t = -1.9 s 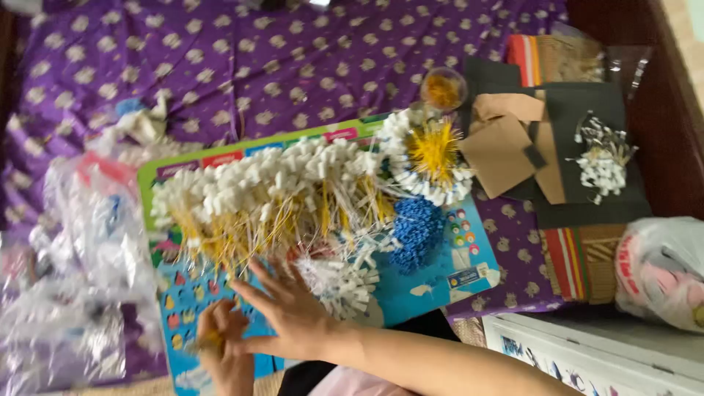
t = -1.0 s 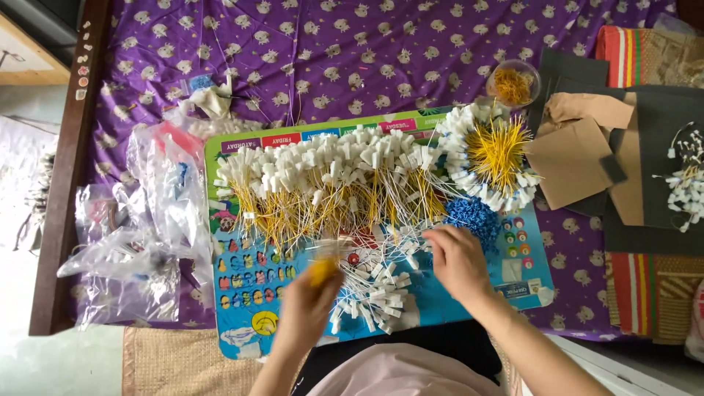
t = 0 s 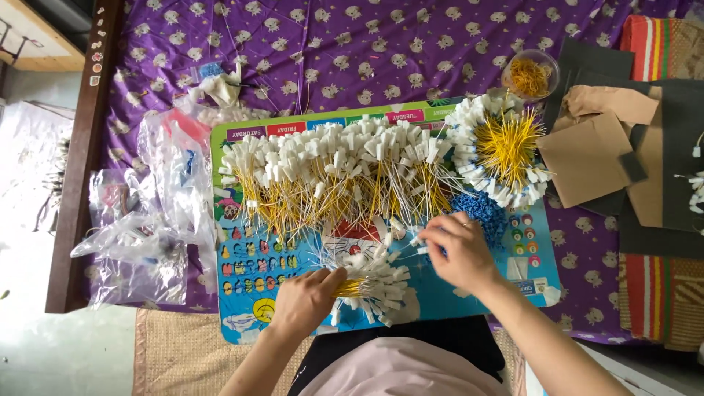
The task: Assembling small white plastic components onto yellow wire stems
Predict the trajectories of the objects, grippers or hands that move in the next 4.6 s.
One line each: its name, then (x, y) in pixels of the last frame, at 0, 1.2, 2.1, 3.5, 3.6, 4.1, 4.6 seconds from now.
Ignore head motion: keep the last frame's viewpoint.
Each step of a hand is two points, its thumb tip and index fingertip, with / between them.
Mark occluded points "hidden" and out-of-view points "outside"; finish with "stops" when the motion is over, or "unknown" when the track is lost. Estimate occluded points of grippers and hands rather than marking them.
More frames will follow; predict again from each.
bundle of yellow wires: (350, 287) (325, 262) (337, 273) (334, 265) (334, 265) (334, 265) (326, 260)
white connector with wire: (418, 241) (377, 264) (371, 270) (381, 259) (380, 260) (379, 264) (367, 263)
left hand: (335, 278)/(339, 279) (352, 281)/(341, 294) (354, 288)/(342, 299) (359, 276)/(340, 296) (359, 275)/(341, 296) (354, 278)/(337, 299) (347, 271)/(332, 297)
right hand: (425, 242)/(420, 238) (390, 270)/(375, 257) (375, 273)/(369, 277) (389, 260)/(378, 261) (387, 259)/(375, 263) (385, 268)/(371, 260) (378, 269)/(368, 254)

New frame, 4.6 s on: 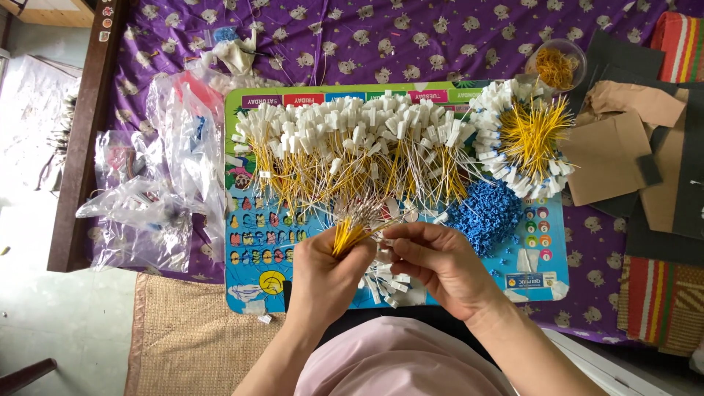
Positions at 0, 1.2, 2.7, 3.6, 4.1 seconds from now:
bundle of yellow wires: (348, 233) (361, 231) (327, 223) (327, 222) (336, 219)
white connector with wire: (386, 241) (387, 240) (402, 226) (405, 225) (397, 226)
left hand: (368, 247)/(353, 271) (371, 248)/(356, 274) (353, 231)/(350, 245) (350, 232)/(343, 251) (363, 230)/(364, 240)
right hand: (398, 247)/(388, 232) (392, 241)/(386, 231) (402, 237)/(392, 218) (401, 237)/(394, 217) (394, 236)/(385, 215)

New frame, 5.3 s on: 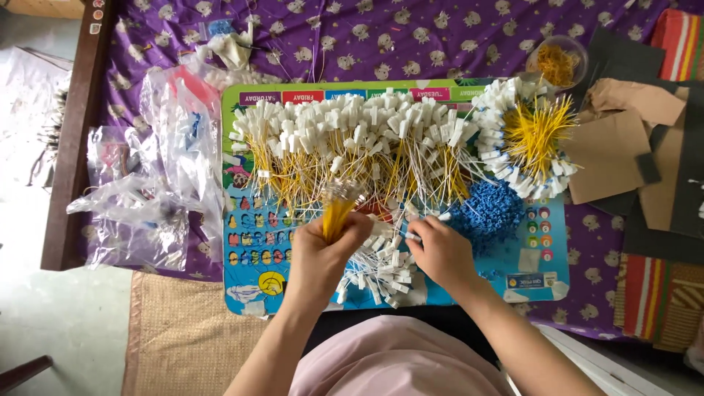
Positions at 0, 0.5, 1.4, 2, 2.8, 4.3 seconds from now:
bundle of yellow wires: (336, 216) (366, 233) (359, 247) (334, 217) (358, 226) (381, 233)
white connector with wire: (443, 217) (443, 217) (443, 217) (443, 217) (450, 228) (407, 241)
left hand: (371, 220)/(369, 237) (389, 246)/(373, 260) (389, 252)/(376, 272) (353, 226)/(361, 224) (383, 242)/(374, 258) (397, 253)/(381, 269)
right hand: (410, 241)/(412, 235) (429, 227)/(413, 231) (416, 228)/(408, 239) (446, 209)/(440, 201) (447, 232)/(447, 228) (413, 243)/(403, 233)

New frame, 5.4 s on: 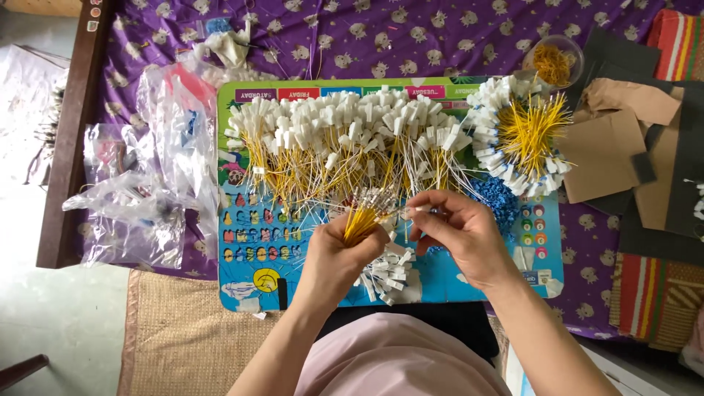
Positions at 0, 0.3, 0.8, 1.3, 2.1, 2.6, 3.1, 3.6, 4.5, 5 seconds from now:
bundle of yellow wires: (361, 221) (363, 222) (366, 220) (373, 222) (334, 211) (364, 217) (369, 223) (369, 224) (327, 204) (343, 207)
white connector with wire: (416, 211) (417, 222) (416, 219) (412, 218) (370, 198) hidden hidden hidden hidden hidden
white connector with wire: hidden hidden hidden hidden (425, 221) (438, 222) (416, 231) (403, 233) hidden hidden
white connector with wire: hidden hidden hidden hidden hidden hidden hidden hidden (377, 228) (414, 221)
left hand: (386, 237)/(376, 251) (385, 239)/(364, 260) (390, 231)/(366, 255) (393, 229)/(377, 255) (366, 222)/(363, 232) (384, 238)/(374, 246) (391, 236)/(382, 251) (389, 231)/(391, 243) (351, 206)/(353, 216) (368, 220)/(364, 223)
right hand: (415, 216)/(410, 203) (418, 224)/(410, 212) (427, 216)/(420, 207) (421, 217)/(416, 207) (424, 227)/(426, 217) (430, 228)/(422, 215) (425, 229)/(404, 223) (414, 236)/(398, 225) (376, 234)/(377, 226) (406, 228)/(406, 217)

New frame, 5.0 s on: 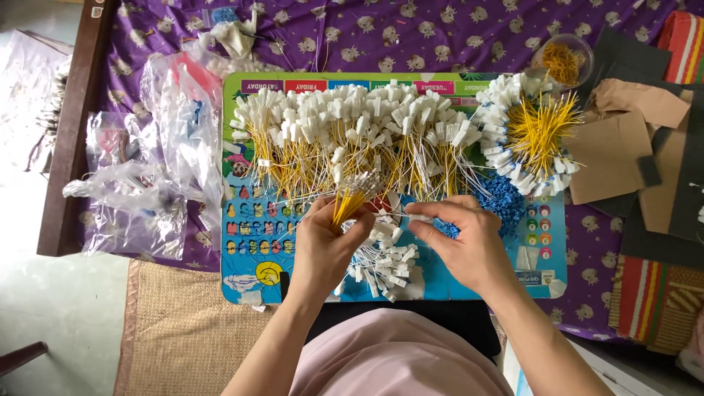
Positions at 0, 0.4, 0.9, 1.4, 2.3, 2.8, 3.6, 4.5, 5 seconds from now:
bundle of yellow wires: (348, 204) (368, 210) (368, 212) (304, 194) (359, 205) (360, 207) (350, 206) (347, 194) (287, 195)
white connector with wire: (419, 219) (407, 220) (389, 219) hidden hidden hidden hidden hidden hidden
white connector with wire: hidden hidden hidden (387, 217) (412, 211) (400, 214) (387, 219) (382, 204) hidden
left hand: (373, 217)/(369, 220) (383, 224)/(375, 226) (381, 220)/(378, 229) (333, 206)/(332, 209) (371, 219)/(363, 227) (375, 218)/(365, 229) (372, 206)/(373, 221) (363, 195)/(361, 211) (316, 196)/(314, 207)
right hand: (411, 226)/(410, 214) (400, 228)/(398, 212) (387, 228)/(381, 214) (384, 220)/(387, 215) (415, 197)/(395, 205) (411, 200)/(393, 209) (398, 206)/(378, 212) (394, 188)/(368, 194) (356, 217)/(360, 205)

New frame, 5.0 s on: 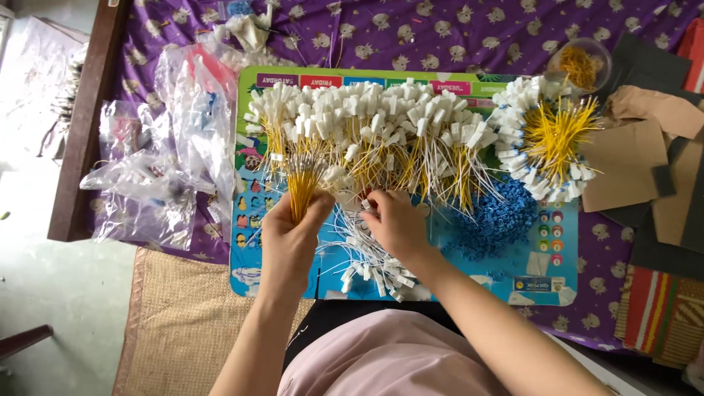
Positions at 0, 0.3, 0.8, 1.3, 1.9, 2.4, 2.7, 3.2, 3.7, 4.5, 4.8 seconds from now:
bundle of yellow wires: (301, 190) (312, 195) (348, 198) (368, 206) (364, 207) (309, 194) (342, 197) (356, 202) (354, 200) (369, 210) (382, 209)
white connector with wire: (366, 205) (383, 199) (398, 208) (407, 209) (400, 200) hidden hidden hidden hidden hidden hidden
white connector with wire: hidden hidden hidden hidden hidden (374, 220) (390, 211) (401, 210) (396, 211) (397, 214) (409, 212)
left hand: (330, 193)/(327, 203) (339, 204)/(336, 212) (372, 219)/(361, 228) (373, 221)/(367, 223) (382, 213)/(377, 211) (330, 204)/(333, 216) (360, 209)/(355, 215) (365, 213)/(357, 226) (370, 209)/(363, 228) (392, 216)/(377, 239) (402, 219)/(392, 232)
right hand: (365, 215)/(370, 203) (381, 204)/(374, 193) (401, 197)/(393, 206) (408, 197)/(396, 207) (402, 192)/(391, 208) (372, 221)/(371, 218) (397, 212)/(389, 214) (410, 205)/(396, 201) (405, 209)/(389, 203) (404, 213)/(389, 210) (420, 209)/(404, 204)

